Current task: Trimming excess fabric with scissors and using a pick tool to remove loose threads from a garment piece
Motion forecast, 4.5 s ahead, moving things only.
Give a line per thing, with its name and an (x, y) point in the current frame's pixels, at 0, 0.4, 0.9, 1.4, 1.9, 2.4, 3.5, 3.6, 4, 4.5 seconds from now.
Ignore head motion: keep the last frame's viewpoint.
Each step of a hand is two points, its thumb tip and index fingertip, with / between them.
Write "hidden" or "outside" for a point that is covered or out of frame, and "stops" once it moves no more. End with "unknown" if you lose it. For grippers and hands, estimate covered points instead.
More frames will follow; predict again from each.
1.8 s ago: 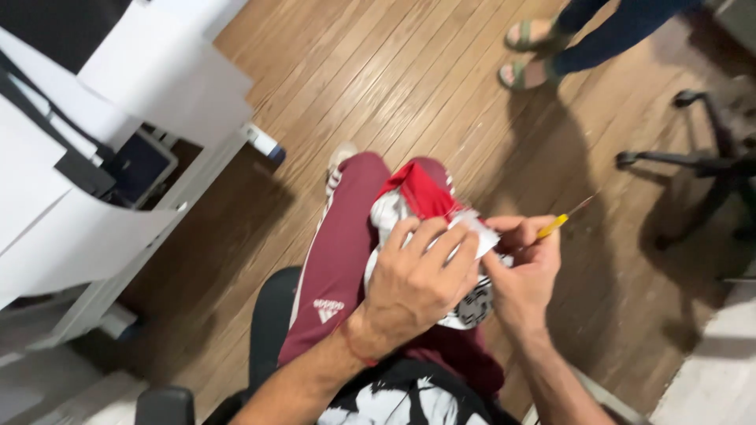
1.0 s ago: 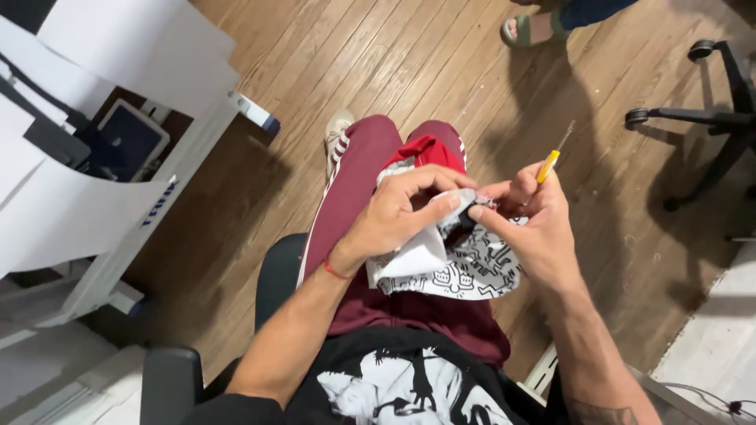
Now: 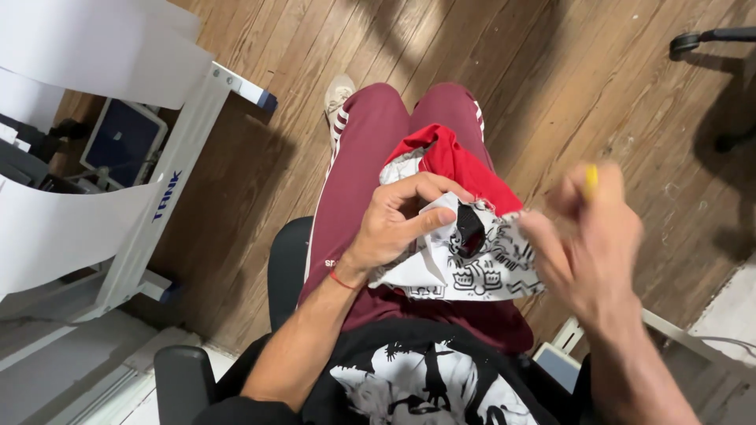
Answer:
yellow-handled seam ripper: (591, 181) (498, 275) (481, 263) (481, 257) (481, 243) (512, 286) (580, 176) (575, 175) (504, 284) (484, 262)
left hand: (452, 216)/(447, 215) (460, 226)/(451, 228) (458, 222)/(451, 226) (456, 222)/(450, 226) (463, 226)/(456, 229) (456, 224)/(450, 225) (457, 228)/(454, 226) (460, 228)/(456, 227) (448, 217)/(442, 221) (450, 221)/(444, 226)
right hand: (524, 225)/(552, 208) (499, 282)/(499, 290) (484, 269)/(495, 287) (491, 268)/(490, 285) (495, 257)/(481, 279) (525, 302)/(506, 307) (488, 221)/(552, 218) (486, 224)/(542, 212) (498, 291)/(507, 317) (483, 271)/(503, 308)

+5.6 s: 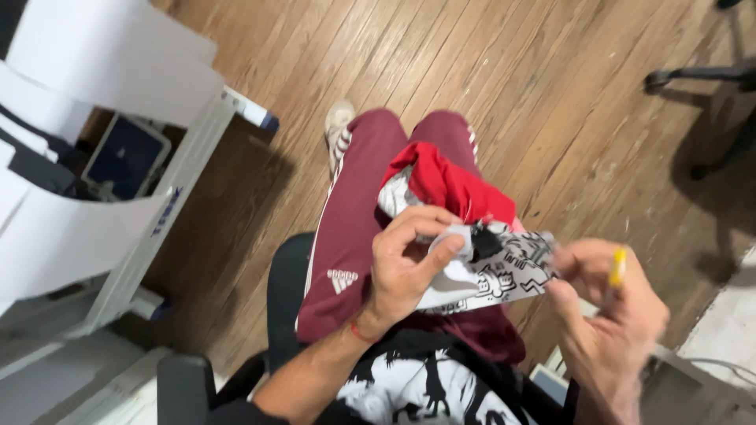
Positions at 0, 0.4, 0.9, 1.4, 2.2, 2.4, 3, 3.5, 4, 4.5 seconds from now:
red and black-and-white patterned fabric piece: (463, 230) (460, 243) (448, 234) (449, 231) (451, 227) stops
yellow-handled seam ripper: (618, 267) (573, 218) (539, 207) (545, 194) (480, 282) (476, 278) (473, 265) (558, 307) (561, 199) (567, 191)
left hand: (458, 241)/(451, 241) (461, 250)/(453, 243) (464, 250)/(447, 241) (448, 237)/(445, 237) (443, 236)/(439, 240) (443, 237)/(438, 241) (453, 245)/(450, 244) (449, 243)/(446, 242) (451, 236)/(451, 233) (451, 235)/(451, 230)
right hand: (545, 279)/(549, 273) (493, 247)/(518, 215) (464, 240)/(518, 243) (466, 236)/(526, 233) (480, 294)/(501, 332) (476, 289)/(495, 326) (472, 279)/(490, 312) (538, 324)/(531, 323) (480, 236)/(538, 240) (485, 232)/(541, 231)

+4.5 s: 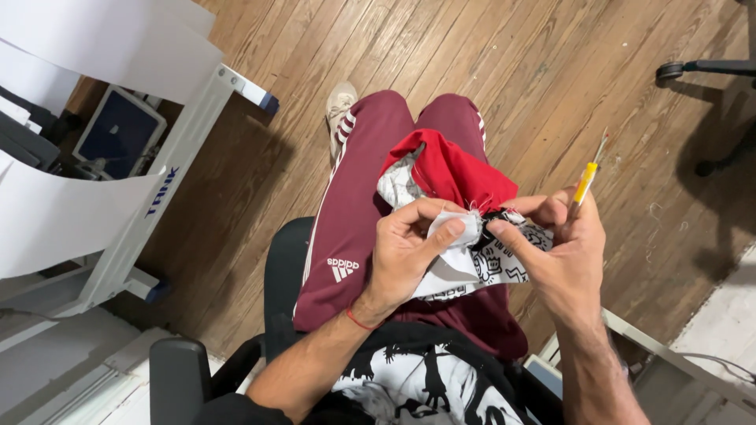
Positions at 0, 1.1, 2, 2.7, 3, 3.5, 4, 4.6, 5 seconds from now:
yellow-handled seam ripper: (585, 183) (491, 268) (488, 260) (558, 289) (576, 220) (587, 205) (505, 273) (499, 269) (496, 266)
left hand: (459, 225)/(459, 220) (457, 227)/(445, 234) (461, 232)/(447, 239) (464, 237)/(443, 244) (473, 246)/(462, 249) (464, 235)/(450, 239) (459, 229)/(440, 240) stops
right hand: (494, 223)/(554, 224) (489, 279)/(505, 311) (484, 274)/(498, 300) (535, 294)/(553, 321) (491, 235)/(523, 230) (496, 236)/(547, 230) (503, 281)/(521, 319) (498, 281)/(519, 316) (496, 277)/(513, 309)

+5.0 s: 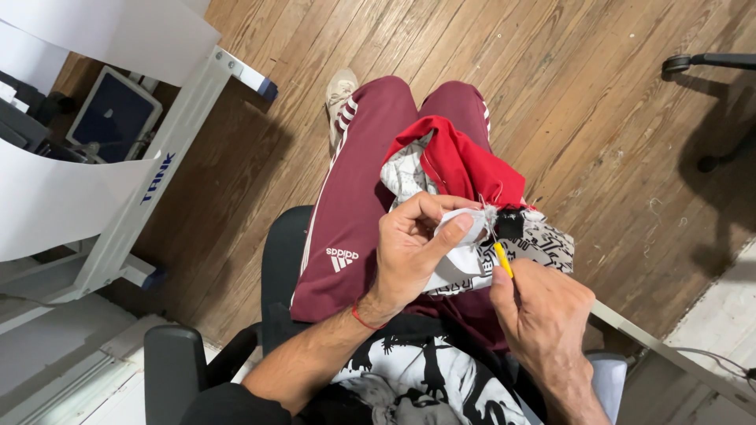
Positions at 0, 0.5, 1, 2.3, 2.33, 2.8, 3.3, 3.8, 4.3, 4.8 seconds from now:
yellow-handled seam ripper: (502, 259) (495, 240) (500, 262) (495, 244) (497, 244) (561, 272) (590, 203) (606, 190) (585, 274) (494, 269)
left hand: (467, 220)/(442, 233) (468, 224)/(448, 238) (461, 219)/(444, 232) (465, 227)/(449, 238) (466, 228)/(448, 238) (470, 227)/(464, 207) (483, 227)/(487, 221) (489, 239)/(484, 211) (478, 227)/(482, 206) (478, 232)/(481, 214)
right hand: (502, 270)/(519, 303) (490, 254)/(502, 279) (500, 272)/(516, 303) (493, 258)/(499, 289) (496, 258)/(496, 294) (548, 287)/(548, 293) (491, 234)/(553, 239) (498, 229)/(568, 218) (575, 281)/(556, 291) (495, 286)/(517, 320)

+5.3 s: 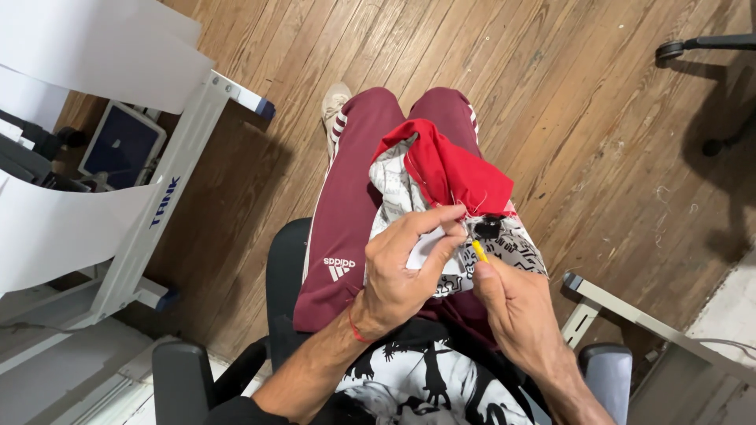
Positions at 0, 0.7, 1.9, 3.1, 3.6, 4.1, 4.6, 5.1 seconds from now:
yellow-handled seam ripper: (480, 251) (648, 204) (588, 151) (592, 141) (588, 139) stops
left hand: (466, 240)/(463, 212) (436, 233)/(424, 179) (464, 274)/(496, 265) (494, 248)/(491, 230) (466, 229)/(478, 208) (441, 201)/(457, 188) (468, 249)/(485, 249) (479, 206)/(474, 193)
right hand: (486, 266)/(493, 298) (548, 247)/(572, 203) (495, 209)/(564, 202) (505, 196)/(565, 191) (508, 195)/(565, 191) (496, 206)/(558, 188) (504, 203)/(561, 186) (514, 210)/(561, 191)

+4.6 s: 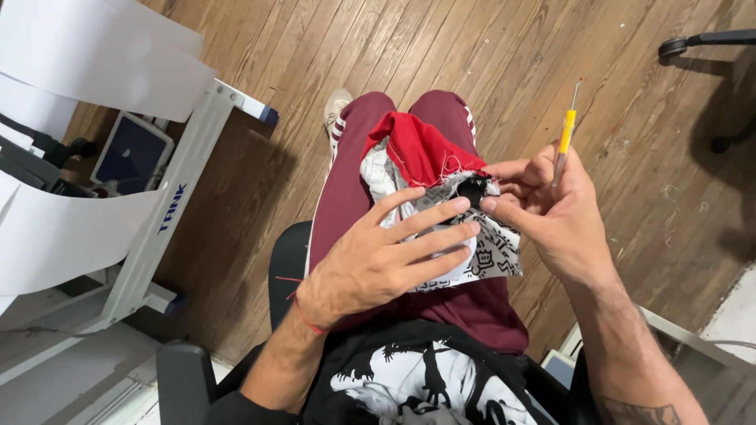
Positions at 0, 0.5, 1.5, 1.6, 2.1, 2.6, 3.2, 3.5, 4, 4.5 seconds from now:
red and black-and-white patterned fabric piece: (439, 198) (444, 205) (452, 204) (448, 202) (441, 204) (445, 207) (441, 211) stops
yellow-handled seam ripper: (566, 132) (564, 137) (605, 145) (596, 142) (607, 154) (612, 163) (577, 280) (578, 297) (550, 338) (569, 274)
left hand: (450, 249)/(467, 249) (460, 207)/(455, 194) (429, 258)/(426, 240) (420, 256)/(424, 237) (455, 222)/(444, 208) (481, 222)/(476, 160) (444, 229)/(455, 229) (434, 239)/(448, 244) (437, 254)/(440, 262) (429, 242)/(445, 243)
right hand: (488, 204)/(543, 186) (499, 211)/(544, 191) (515, 200)/(576, 189) (513, 200)/(570, 188) (495, 208)/(567, 201) (501, 212)/(563, 204) (477, 273)/(541, 297) (467, 293)/(535, 299) (472, 278)/(474, 273) (457, 270)/(528, 285)

